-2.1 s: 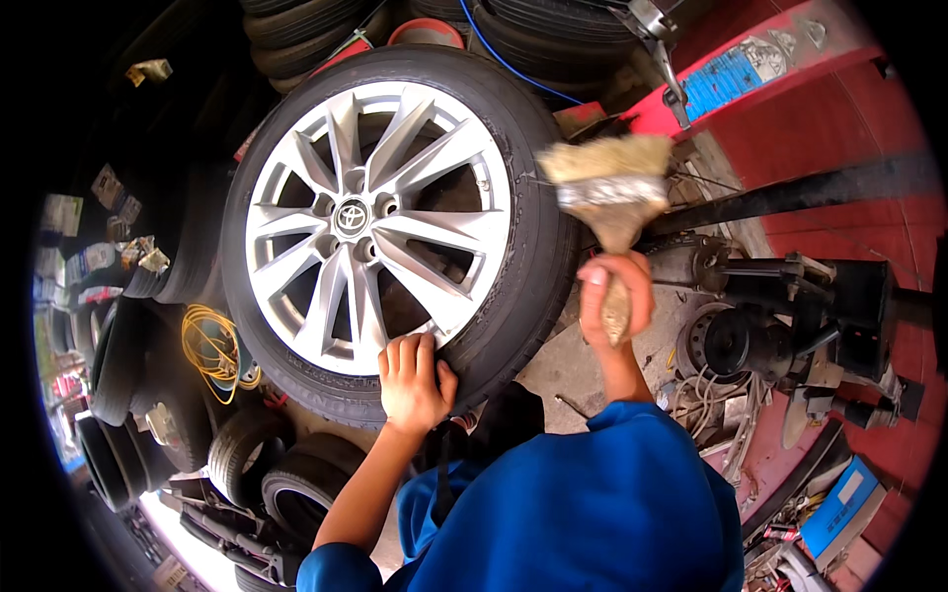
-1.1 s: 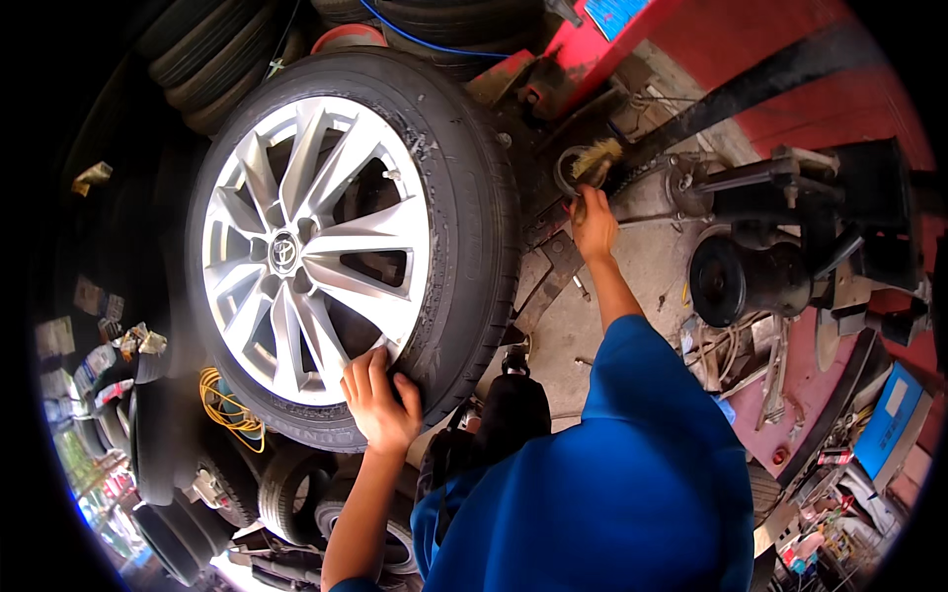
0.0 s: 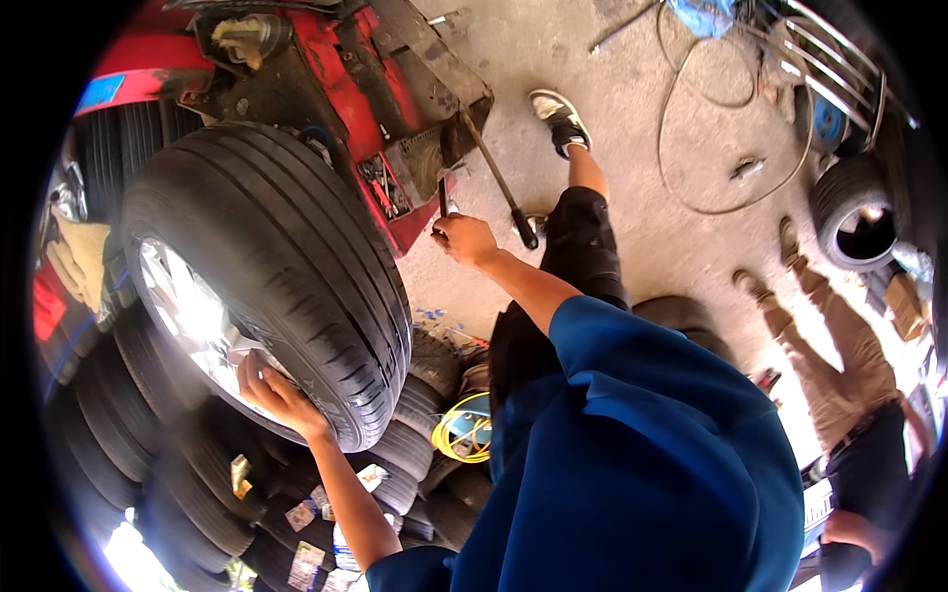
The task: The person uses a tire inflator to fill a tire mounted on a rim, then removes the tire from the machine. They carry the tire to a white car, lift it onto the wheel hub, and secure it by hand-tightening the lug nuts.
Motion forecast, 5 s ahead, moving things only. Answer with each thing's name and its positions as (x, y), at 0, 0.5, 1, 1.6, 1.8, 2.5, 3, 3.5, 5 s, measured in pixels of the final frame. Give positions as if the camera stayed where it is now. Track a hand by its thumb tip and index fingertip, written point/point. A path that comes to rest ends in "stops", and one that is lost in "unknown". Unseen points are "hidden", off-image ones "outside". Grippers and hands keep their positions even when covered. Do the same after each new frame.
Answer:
left hand: (261, 369)/(251, 354) (263, 382)/(255, 365) (279, 369)/(267, 355) (289, 349)/(270, 340) (310, 356)/(284, 346) (286, 332)/(271, 331) (292, 327)/(278, 324) (294, 326)/(278, 323) (275, 288)/(268, 286)
right hand: (433, 234)/(437, 229) (399, 207)/(393, 197) (424, 155)/(423, 159) (171, 223)/(170, 225) (188, 233)/(189, 227) (176, 199)/(172, 197) (188, 198)/(177, 188) (181, 221)/(168, 205) (182, 204)/(182, 187)

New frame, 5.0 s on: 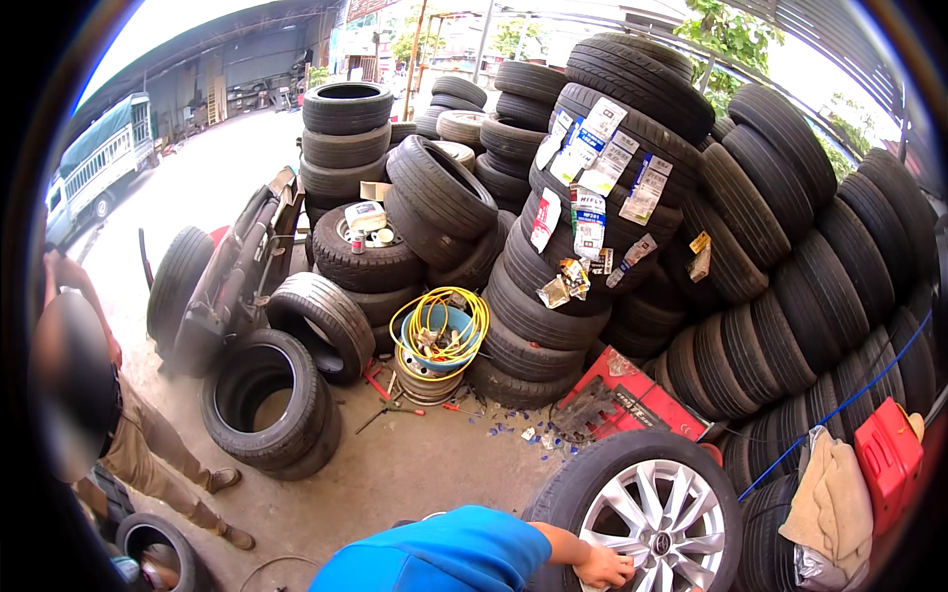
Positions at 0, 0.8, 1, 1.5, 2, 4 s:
tire on silver alloy rim: (637, 521) (637, 521) (637, 521) (637, 545) (615, 553) (347, 558)
left hand: (604, 590)/(611, 587) (596, 587)/(608, 584) (590, 591)/(602, 589) (670, 547)/(677, 543) (697, 555)/(689, 560) outside
right hand: outside outside outside outside (533, 559)/(499, 571) (363, 461)/(365, 473)

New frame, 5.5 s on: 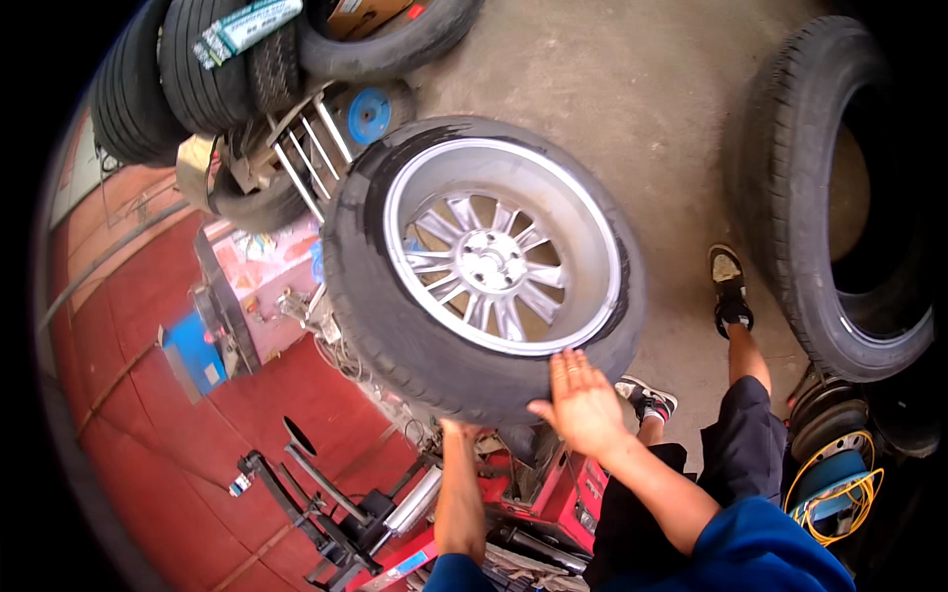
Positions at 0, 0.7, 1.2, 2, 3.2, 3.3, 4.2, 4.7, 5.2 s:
tire on silver alloy rim: (483, 271) (485, 301) (497, 303) (537, 364) (503, 292) (513, 316) (509, 318) (576, 336) (547, 304)
left hand: (436, 375)/(460, 361) (492, 406)/(512, 392) (452, 420)/(472, 407) (497, 455)/(516, 440) unknown
right hand: (530, 409)/(559, 356) (566, 420)/(584, 367) (635, 381)/(635, 376) (551, 514)/(551, 485) (623, 340)/(617, 345) (612, 349)/(608, 354) (599, 352)/(606, 351) (651, 355)/(641, 371) (664, 444)/(669, 412)

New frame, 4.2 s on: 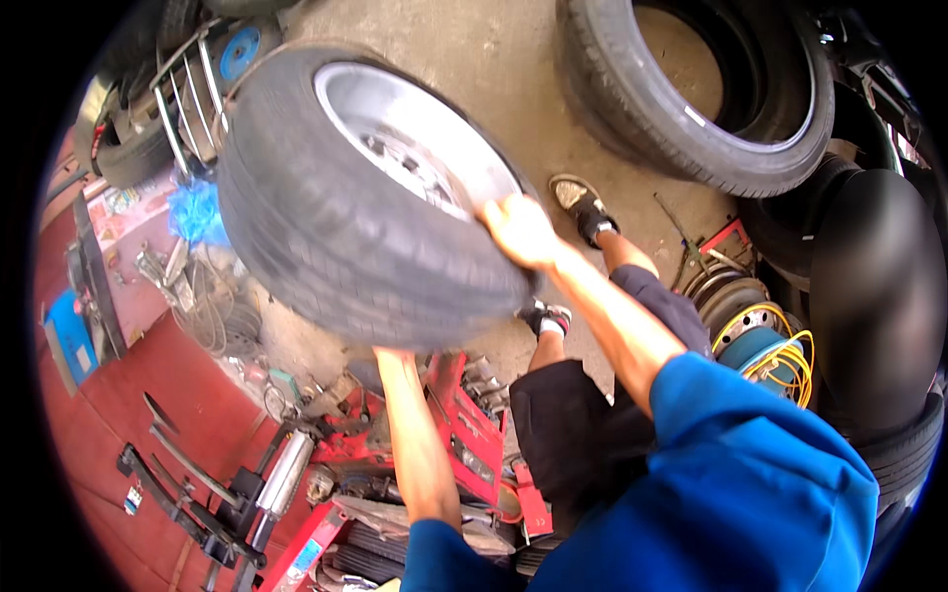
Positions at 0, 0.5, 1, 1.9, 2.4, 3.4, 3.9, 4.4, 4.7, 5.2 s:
tire on silver alloy rim: (378, 198) (452, 187) (418, 174) (375, 164) (380, 184) (450, 137) (452, 135) (348, 247) (326, 272) (309, 294)
wide wooden-handled brush: hidden hidden hidden hidden hidden (308, 492) (314, 491) (297, 486) (338, 382) (241, 263)
right hand: (476, 214)/(481, 224) (534, 195)/(524, 231) (567, 300)/(562, 269) (480, 214)/(505, 158) (474, 273)/(434, 245) (591, 241)/(582, 189) (627, 264)/(614, 225) (459, 395)/(433, 371) (466, 406)/(442, 387) (401, 315)/(343, 318)

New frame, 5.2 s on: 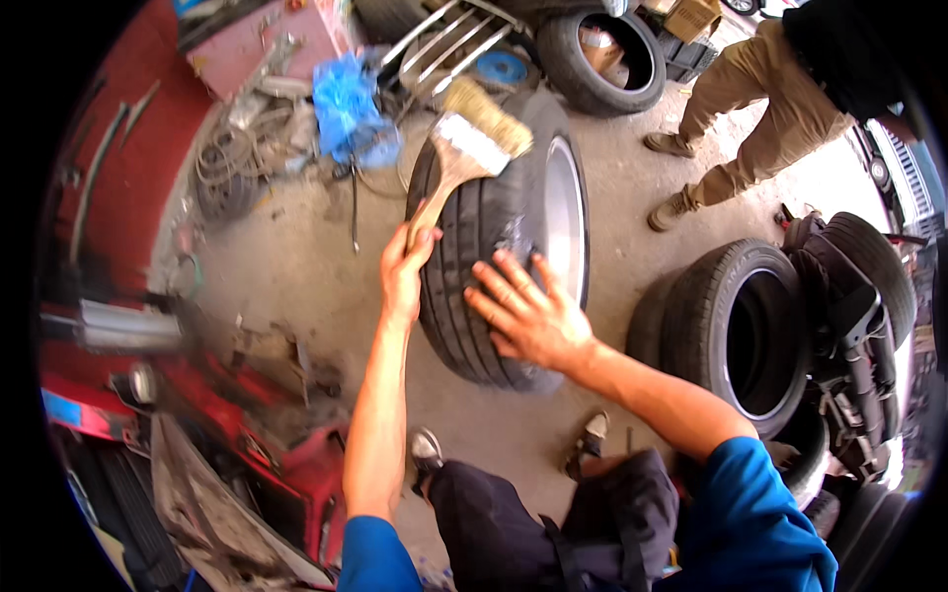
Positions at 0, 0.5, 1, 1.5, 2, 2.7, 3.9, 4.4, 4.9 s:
tire on silver alloy rim: (499, 240) (602, 258) (666, 240) (658, 228) (656, 225) (644, 220) (572, 270) (577, 268) (576, 281)
wide wooden-handled brush: (465, 157) (634, 201) (758, 282) (781, 276) (770, 300) (768, 292) (132, 396) (143, 394) (143, 395)
left hand: (425, 221)/(434, 217) (590, 260)/(578, 225) (651, 243)/(650, 196) (650, 222)/(650, 165) (647, 221)/(642, 181) (646, 236)/(638, 193) (653, 246)/(626, 221) (661, 234)/(624, 216) (663, 255)/(618, 228)
right hand: (498, 335)/(471, 286) (615, 240)/(613, 208) (750, 293)/(758, 285) (780, 285)/(789, 282) (775, 313)/(781, 312) (786, 313)/(786, 304) (138, 412)/(128, 387) (177, 404)/(145, 390) (177, 403)/(146, 399)

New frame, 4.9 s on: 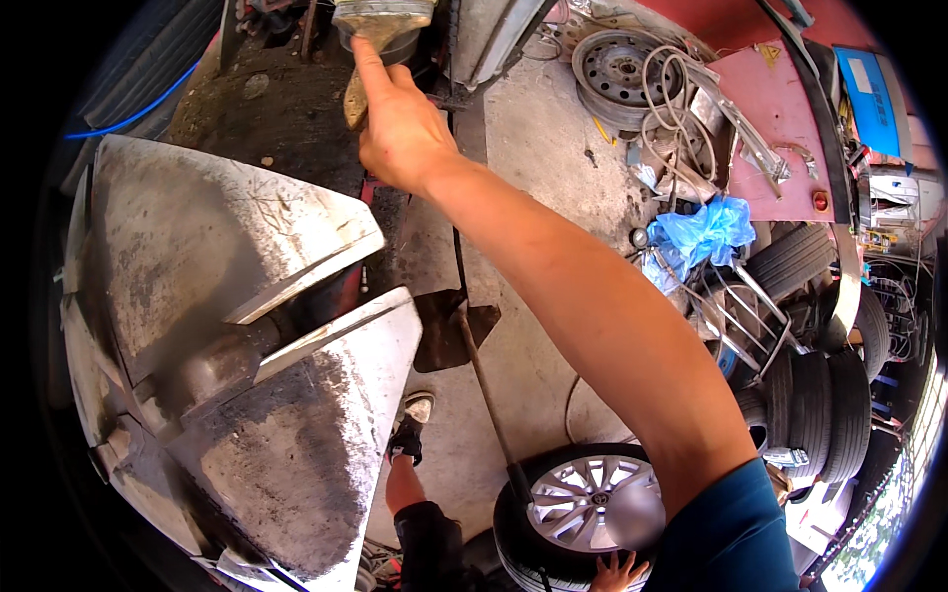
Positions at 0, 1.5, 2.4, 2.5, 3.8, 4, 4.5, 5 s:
tire on silver alloy rim: (585, 515) (619, 543) (634, 568) (639, 566) outside outside outside outside
left hand: (631, 584)/(643, 560) (596, 578)/(627, 541) (616, 563)/(657, 532) (620, 565)/(658, 535) outside outside outside/(715, 585) outside
right hand: (377, 136)/(366, 40) (551, 582)/(545, 568) outside/(559, 584) (566, 586)/(554, 581) outside outside outside outside

